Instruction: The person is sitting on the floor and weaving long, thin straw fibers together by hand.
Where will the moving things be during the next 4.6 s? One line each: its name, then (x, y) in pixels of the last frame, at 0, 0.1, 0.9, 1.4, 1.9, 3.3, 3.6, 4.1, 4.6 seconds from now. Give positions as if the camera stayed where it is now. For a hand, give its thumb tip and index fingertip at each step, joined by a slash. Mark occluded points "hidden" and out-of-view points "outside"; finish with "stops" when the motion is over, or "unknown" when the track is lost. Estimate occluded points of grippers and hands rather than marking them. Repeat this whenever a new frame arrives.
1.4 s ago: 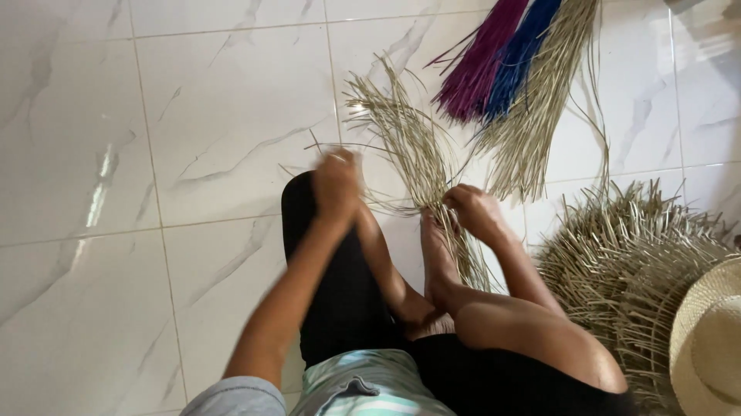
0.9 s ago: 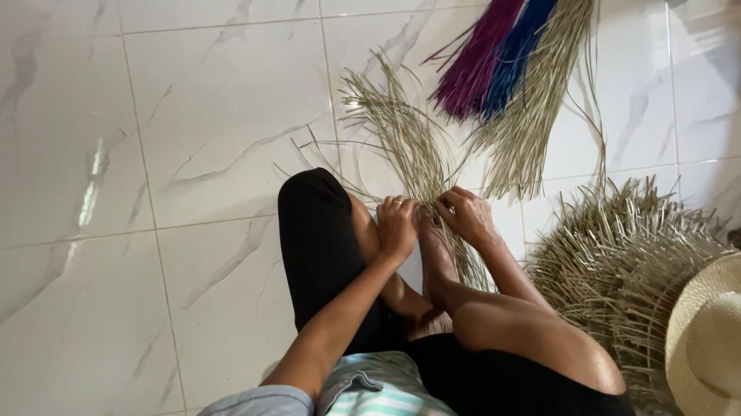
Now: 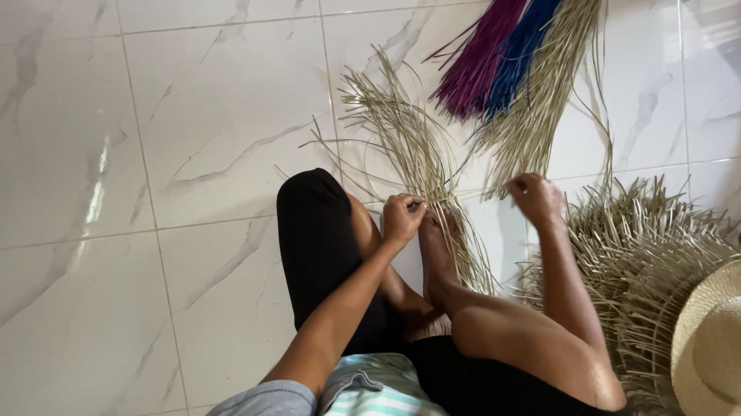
right hand: (508, 188)/(511, 186) (511, 188)/(514, 184) (437, 212)/(434, 204) (425, 203)/(429, 196) (431, 195)/(433, 192) (435, 196)/(440, 191) (443, 208)/(444, 213) (443, 203)/(447, 203) (439, 199)/(445, 194)

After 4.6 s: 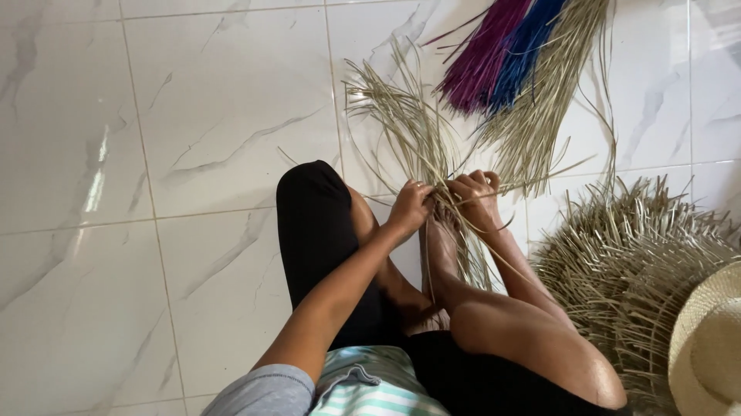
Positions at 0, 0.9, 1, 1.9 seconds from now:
right hand: (441, 193)/(447, 189) (446, 200)/(453, 199) (446, 191)/(452, 189) (445, 225)/(446, 220)

